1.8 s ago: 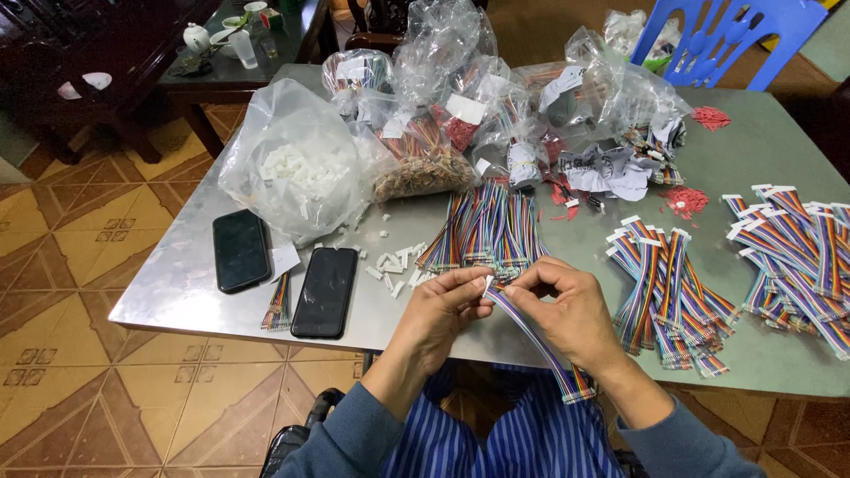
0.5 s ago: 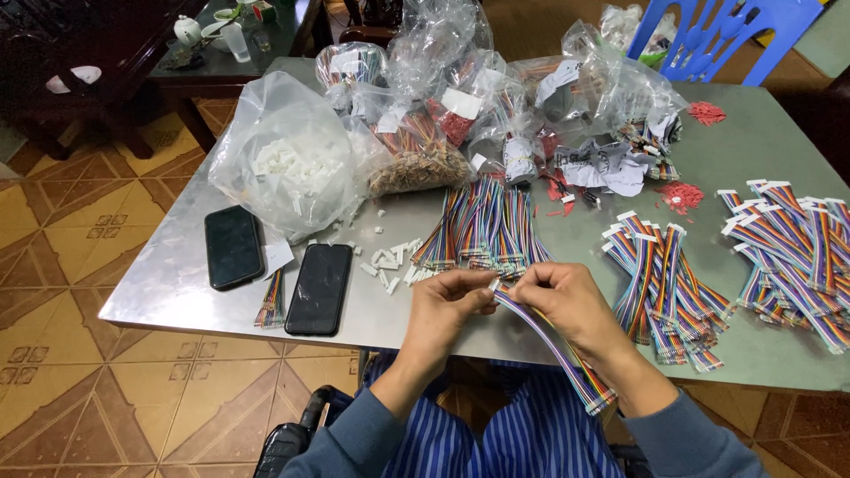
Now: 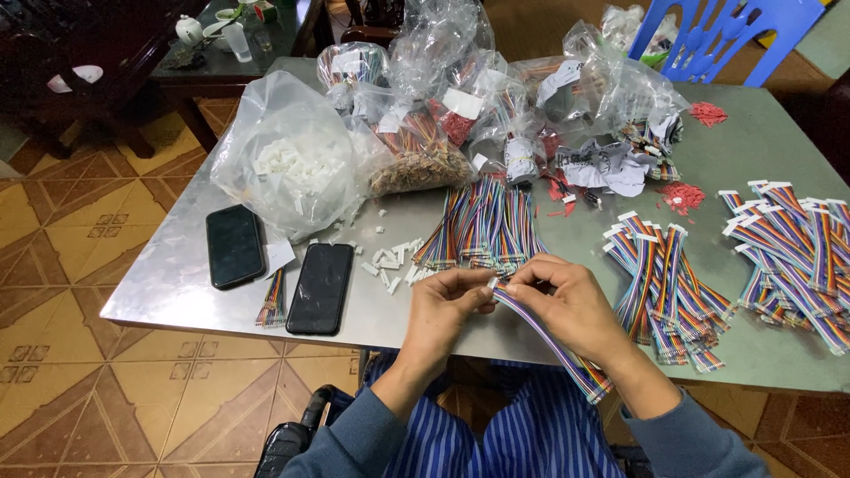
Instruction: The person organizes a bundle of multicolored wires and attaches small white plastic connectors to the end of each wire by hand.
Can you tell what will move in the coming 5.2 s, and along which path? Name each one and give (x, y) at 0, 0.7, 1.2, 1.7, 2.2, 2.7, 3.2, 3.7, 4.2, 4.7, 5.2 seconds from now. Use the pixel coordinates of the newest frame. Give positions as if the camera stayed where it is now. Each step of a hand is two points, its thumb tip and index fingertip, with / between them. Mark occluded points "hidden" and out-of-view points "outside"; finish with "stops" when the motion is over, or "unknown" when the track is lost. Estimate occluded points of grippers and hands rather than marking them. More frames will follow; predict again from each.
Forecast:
rainbow ribbon cable: (552, 337) (551, 340) (538, 331) (517, 319) (530, 336) (524, 344) (528, 342) (636, 283) stops
rainbow ribbon cable: hidden hidden hidden hidden hidden hidden hidden hidden (557, 198) (473, 237) (495, 245)
left hand: (493, 290)/(493, 271) (495, 291)/(495, 274) (489, 276)/(496, 279) (491, 278)/(496, 288) (479, 272)/(481, 291) (480, 274)/(486, 292) (484, 273)/(485, 287) (479, 271)/(492, 272) (495, 279)/(502, 273) (488, 282)/(479, 259) (502, 300)/(481, 258)
right hand: (511, 291)/(506, 292) (511, 289)/(502, 292) (505, 289)/(497, 292) (498, 288)/(491, 295) (497, 298)/(491, 301) (492, 300)/(491, 309) (491, 301)/(496, 309) (607, 233)/(623, 222) (596, 223)/(600, 202) (496, 302)/(497, 278) (495, 296)/(492, 288)

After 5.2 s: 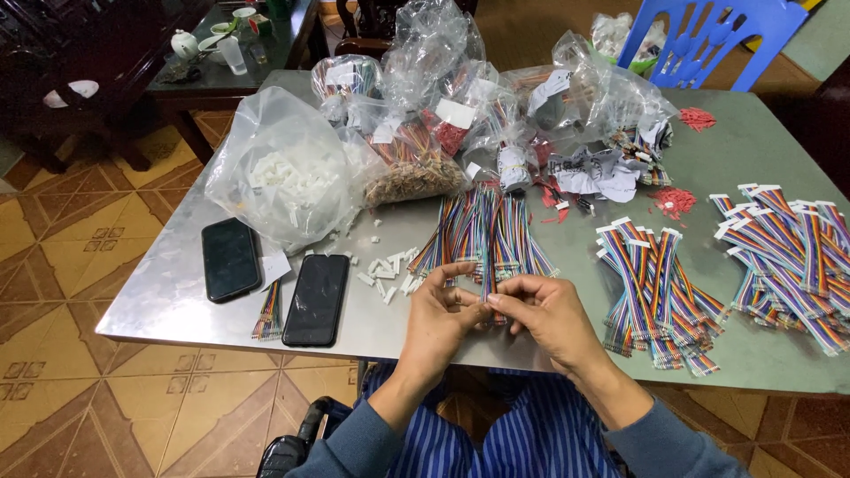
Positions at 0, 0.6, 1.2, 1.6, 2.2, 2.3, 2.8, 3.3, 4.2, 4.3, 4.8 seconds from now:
rainbow ribbon cable: (487, 252) (493, 268) (528, 294) (532, 322) (521, 363) (524, 362) (539, 352) (543, 338) (528, 286) (529, 284) (518, 283)
left hand: (495, 307)/(474, 266) (496, 315)/(474, 267) (514, 340)/(502, 282) (525, 343)/(519, 299) (498, 298)/(491, 298) (496, 298)/(489, 297) (488, 292)/(486, 302) (490, 309)/(476, 291) (485, 301)/(476, 285) (482, 299)/(479, 285) (481, 282)/(487, 270)
right hand: (489, 303)/(486, 295) (487, 303)/(488, 295) (518, 279)/(523, 277) (529, 271)/(535, 273) (484, 319)/(491, 320) (487, 320)/(495, 319) (492, 310)/(505, 319) (501, 296)/(503, 297) (504, 293)/(510, 299) (509, 291)/(515, 301) (500, 291)/(505, 301)

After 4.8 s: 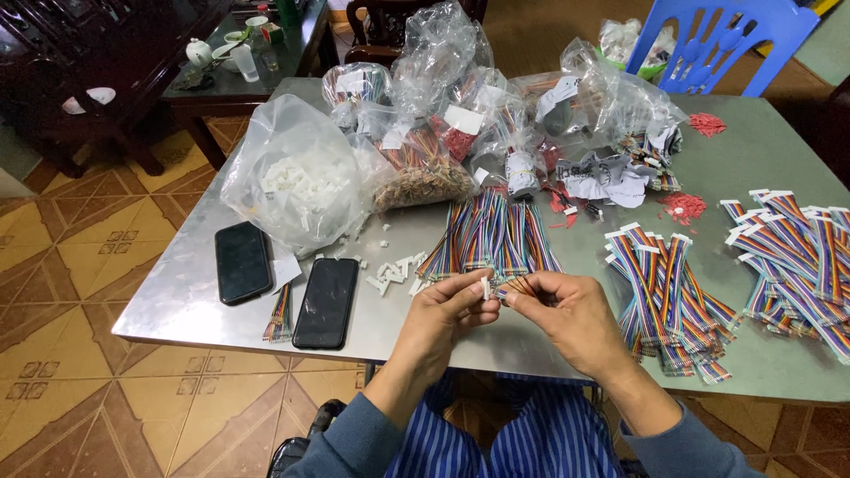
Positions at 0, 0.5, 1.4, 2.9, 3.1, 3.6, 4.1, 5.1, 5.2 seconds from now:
rainbow ribbon cable: (521, 287) (514, 290) (514, 293) (553, 341) (516, 299) (513, 299) stops
left hand: (484, 286)/(490, 274) (485, 289)/(491, 276) (487, 290)/(491, 279) (491, 308)/(493, 285) (484, 308)/(487, 285) (485, 309)/(490, 288) (485, 312)/(491, 291) (485, 301)/(491, 285) (482, 289)/(492, 292)
right hand: (502, 295)/(507, 305) (497, 300)/(506, 311) (499, 304)/(507, 317) (506, 309)/(510, 317) (495, 310)/(502, 316) (500, 309)/(503, 318) stops

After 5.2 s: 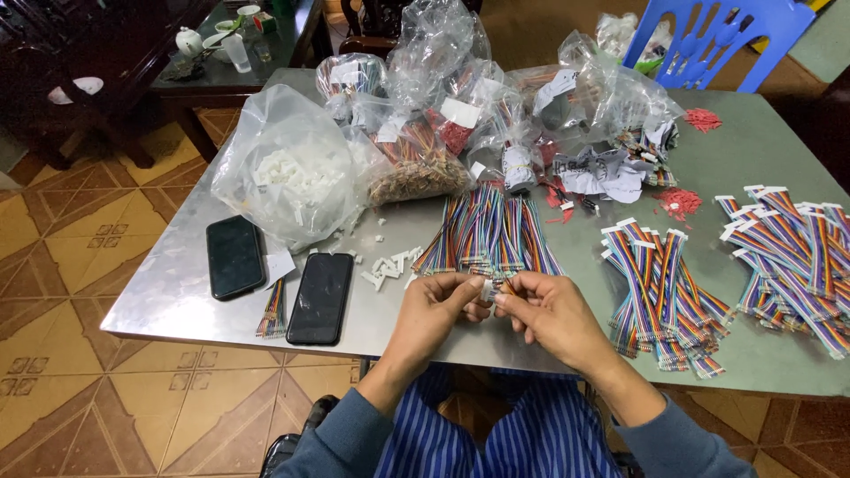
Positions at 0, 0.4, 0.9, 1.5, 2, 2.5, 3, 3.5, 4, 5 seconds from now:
rainbow ribbon cable: (507, 289) (508, 290) (511, 294) (512, 269) (516, 264) (531, 302) (519, 363) (541, 356) (544, 352) (546, 335)
small white plastic connector: (486, 289) (488, 287) (489, 286) (502, 202) (524, 201) (541, 239) hidden hidden hidden (496, 288)
left hand: (482, 281)/(492, 284) (489, 283)/(493, 300) (488, 283)/(491, 298) (521, 318)/(510, 331) (512, 318)/(491, 325) (532, 352)/(520, 349) (501, 289)/(496, 294) (499, 292)/(491, 298) (493, 285)/(492, 296) (499, 290)/(497, 289)
right hand: (502, 302)/(499, 305) (494, 298)/(490, 301) (494, 297)/(494, 302) (525, 273)/(508, 276) (514, 291)/(516, 289) (543, 256)/(542, 260) (493, 308)/(500, 313) (495, 314)/(498, 314) (501, 313)/(494, 303) (519, 285)/(518, 286)

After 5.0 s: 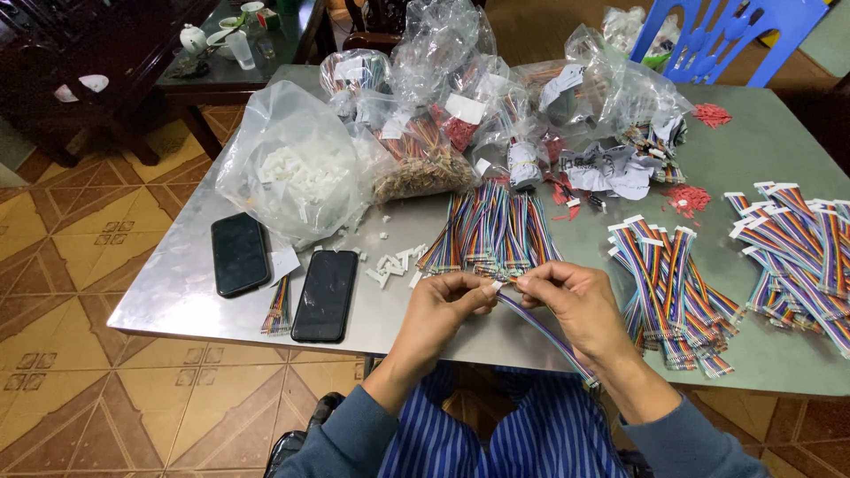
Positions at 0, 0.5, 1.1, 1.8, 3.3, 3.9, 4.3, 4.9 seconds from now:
rainbow ribbon cable: (547, 332) (544, 339) (543, 344) (543, 343) (562, 344) (560, 347) (559, 348) (547, 337)
left hand: (500, 288)/(498, 287) (493, 290)/(492, 281) (484, 280)/(487, 270) (487, 280)/(490, 268) (499, 294)/(498, 276) stops
right hand: (520, 282)/(518, 283) (513, 285)/(509, 290) (507, 286)/(505, 292) (505, 286)/(504, 296) (514, 290)/(508, 296) (507, 296)/(506, 296) stops

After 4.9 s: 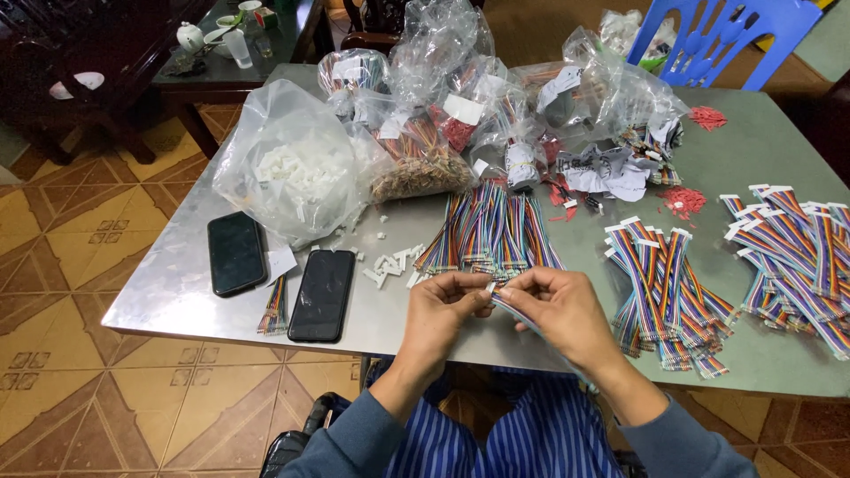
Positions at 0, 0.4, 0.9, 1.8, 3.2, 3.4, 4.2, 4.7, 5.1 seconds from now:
rainbow ribbon cable: (545, 337) (544, 339) (539, 349) (530, 350) (530, 349) (528, 353) (597, 286) (577, 316) (577, 316)
small white plastic connector: (491, 287) (491, 286) (488, 287) hidden hidden hidden (571, 221) (585, 234) (599, 247)
left hand: (492, 294)/(490, 277) (492, 292)/(491, 278) (484, 284)/(489, 281) (483, 280)/(489, 291) (482, 275)/(483, 299) (480, 277)/(480, 300) (457, 273)/(471, 274) (495, 299)/(492, 309) (491, 284)/(495, 263)
right hand: (503, 296)/(500, 292) (503, 292)/(499, 294) (498, 300)/(497, 298) (495, 294)/(489, 298) (492, 299)/(492, 303) (488, 311)/(491, 317) (574, 251)/(573, 261) (529, 267)/(561, 270) (542, 266)/(538, 263)

